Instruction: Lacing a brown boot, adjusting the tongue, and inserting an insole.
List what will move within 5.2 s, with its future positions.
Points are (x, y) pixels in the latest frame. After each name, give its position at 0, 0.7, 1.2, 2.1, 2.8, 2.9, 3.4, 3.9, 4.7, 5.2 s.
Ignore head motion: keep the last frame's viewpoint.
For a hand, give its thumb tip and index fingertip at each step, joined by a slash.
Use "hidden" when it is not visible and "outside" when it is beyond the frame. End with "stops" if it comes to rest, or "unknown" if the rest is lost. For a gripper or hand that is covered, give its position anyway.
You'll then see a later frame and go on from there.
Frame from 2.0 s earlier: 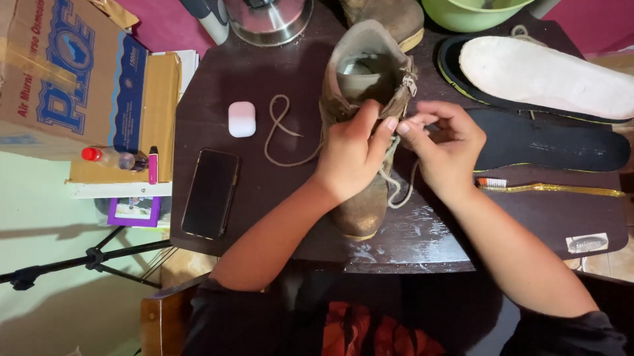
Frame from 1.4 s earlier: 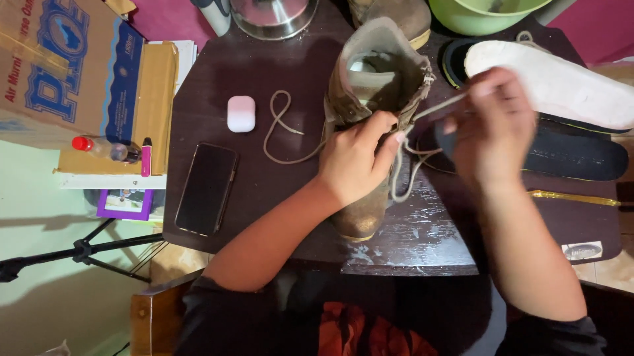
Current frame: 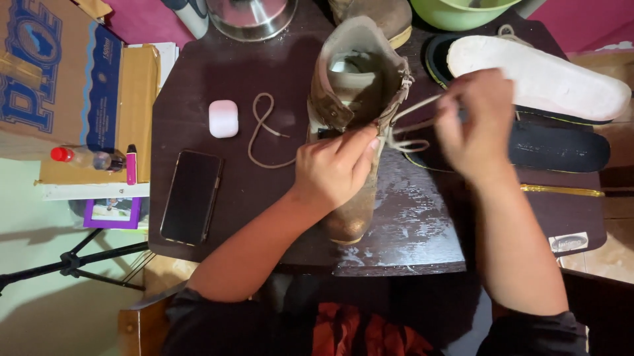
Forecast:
beige shoelace: (398, 138) (395, 129) (394, 128) (341, 149) (366, 141) (359, 138) (369, 175) (378, 157) (376, 165) (369, 164)
left hand: (370, 143)/(377, 134) (370, 142)/(377, 133) (370, 141)/(374, 130) (292, 116)/(288, 108) (286, 167)/(292, 140) (259, 153)/(262, 130) (345, 228)/(357, 202) (340, 211)/(361, 199) (370, 194)/(363, 176) (345, 155)/(348, 147)
right hand: (442, 97)/(446, 105) (396, 121)/(409, 101) (447, 93)/(453, 99) (407, 140)/(410, 113) (400, 146)/(414, 85) (403, 150)/(397, 109) (388, 232)/(390, 230) (470, 195)/(489, 133) (370, 180)/(370, 174) (372, 168)/(373, 168)

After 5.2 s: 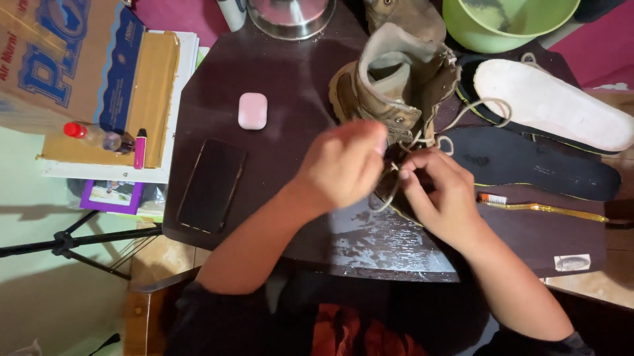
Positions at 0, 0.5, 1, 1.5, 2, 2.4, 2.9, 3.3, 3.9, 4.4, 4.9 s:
brown boot: (400, 124) (406, 127) (404, 124) (403, 120) (403, 116) (407, 117) (399, 118) (400, 117) (399, 117) (401, 116) (402, 111)
beige shoelace: (400, 166) (389, 161) (383, 162) (383, 159) (382, 158) (382, 160) (380, 158) (380, 158) (379, 158) stops
left hand: (381, 154)/(385, 147) (401, 107)/(392, 97) (398, 103)/(392, 97) (396, 99)/(395, 93) (377, 118)/(388, 98) (402, 106)/(393, 84) (385, 92)/(377, 87) (387, 97)/(380, 87) stops
right hand: (403, 170)/(403, 170) (400, 154)/(422, 154) (403, 142)/(422, 166) (401, 131)/(412, 148) (400, 134)/(406, 135) (403, 136)/(415, 139) (394, 122)/(408, 139) (393, 121)/(407, 129) (391, 126)/(399, 128) (392, 118)/(404, 115) (390, 118)/(394, 119)

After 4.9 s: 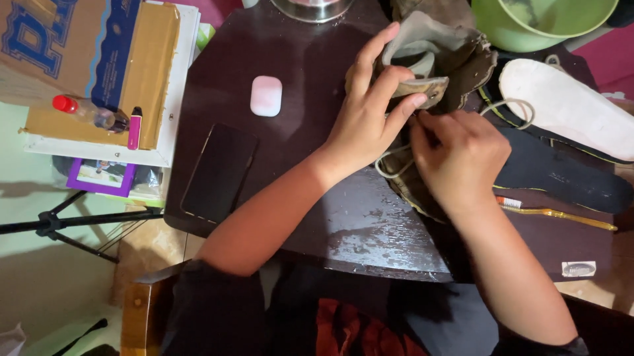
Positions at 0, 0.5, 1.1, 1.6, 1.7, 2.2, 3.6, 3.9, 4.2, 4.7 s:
brown boot: (430, 109) (429, 106) (430, 123) (419, 125) (419, 125) (429, 122) stops
beige shoelace: (396, 158) (392, 165) (432, 148) (436, 137) (434, 139) (437, 149) (433, 137) (427, 140) (428, 139) (439, 142)
left hand: (420, 96)/(411, 84) (414, 95)/(409, 84) (431, 142)/(406, 119) (306, 53)/(312, 62) (308, 49)/(313, 59) (401, 121)/(381, 122) (358, 103)/(369, 85) (397, 108)/(390, 112) (401, 111)/(399, 108) (404, 110)/(403, 105)
right hand: (416, 116)/(420, 117) (420, 111)/(427, 119) (499, 113)/(496, 106) (435, 165)/(448, 134) (455, 172)/(450, 132) (463, 173)/(460, 173) (439, 175)/(462, 97) (451, 142)/(458, 113) (456, 136)/(455, 134) (497, 133)/(477, 109)

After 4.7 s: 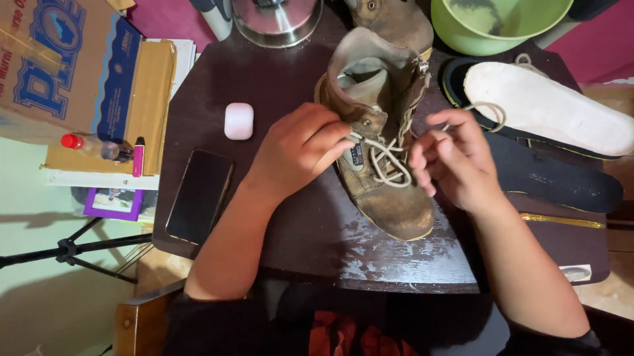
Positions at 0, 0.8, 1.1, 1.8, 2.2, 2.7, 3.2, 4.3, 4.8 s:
brown boot: (379, 134) (377, 136) (376, 138) (379, 137) (376, 134) (374, 131) (377, 149) stops
beige shoelace: (386, 158) (379, 155) (378, 156) (375, 154) (377, 153) (366, 151) (370, 168) (402, 152) hidden
left hand: (349, 131)/(349, 126) (317, 132)/(310, 107) (339, 124)/(334, 125) (297, 103)/(296, 94) (340, 123)/(335, 122) (326, 113)/(326, 120) (345, 134)/(339, 130) (351, 150)/(345, 92) (363, 150)/(356, 96)
right hand: (450, 144)/(432, 121) (430, 144)/(417, 133) (424, 150)/(412, 139) (426, 149)/(412, 137) (435, 136)/(430, 126) (407, 135)/(427, 97) (413, 142)/(439, 112) (527, 162)/(537, 153) unknown

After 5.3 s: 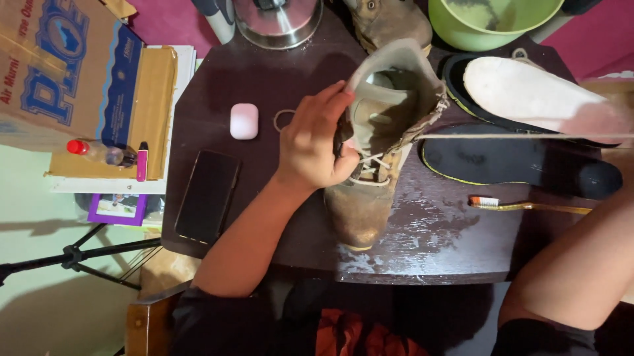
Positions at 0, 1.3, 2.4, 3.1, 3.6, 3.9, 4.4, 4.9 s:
beige shoelace: hidden (412, 144) (428, 146) (418, 152) (425, 142) (428, 137) (391, 171) (388, 171)
left hand: (346, 139)/(351, 93) (398, 161)/(401, 129) (411, 190)/(416, 144) (406, 194)/(408, 168) (406, 183)/(418, 152) (393, 170)/(416, 147) (392, 171)/(412, 134) (369, 191)/(370, 185)

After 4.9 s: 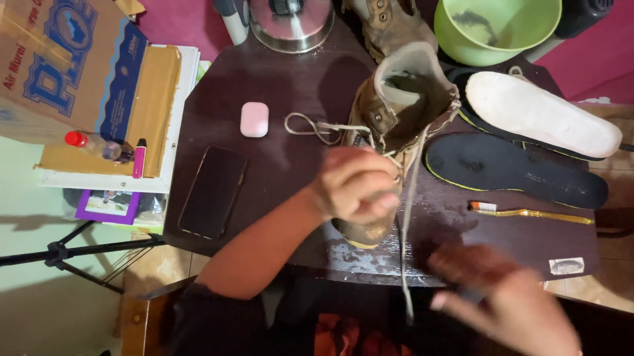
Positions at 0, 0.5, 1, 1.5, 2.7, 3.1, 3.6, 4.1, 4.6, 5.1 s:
brown boot: (388, 143) (396, 142) (408, 145) (408, 145) (374, 142) (377, 143) (377, 143) (379, 145) (381, 143) (383, 141)
beige shoelace: (408, 166) (392, 154) (392, 144) (370, 144) (369, 163) (372, 160) (372, 160) (383, 180) (373, 164) (383, 164)
left hand: (390, 185)/(390, 179) (354, 146)/(342, 148) (92, 224)/(124, 205) outside/(5, 149) (365, 129)/(365, 126) (360, 120)/(361, 119) (371, 120)/(368, 105) (383, 143)/(390, 103) (378, 158)/(373, 88) (388, 148)/(376, 87)
right hand: (435, 308)/(425, 270) (461, 140)/(467, 86) (489, 128)/(486, 96) (487, 129)/(484, 99) (377, 135)/(384, 118) (406, 110)/(401, 104) (388, 119)/(390, 107) (389, 152)/(405, 143) (380, 141)/(394, 131) (390, 230)/(398, 214)

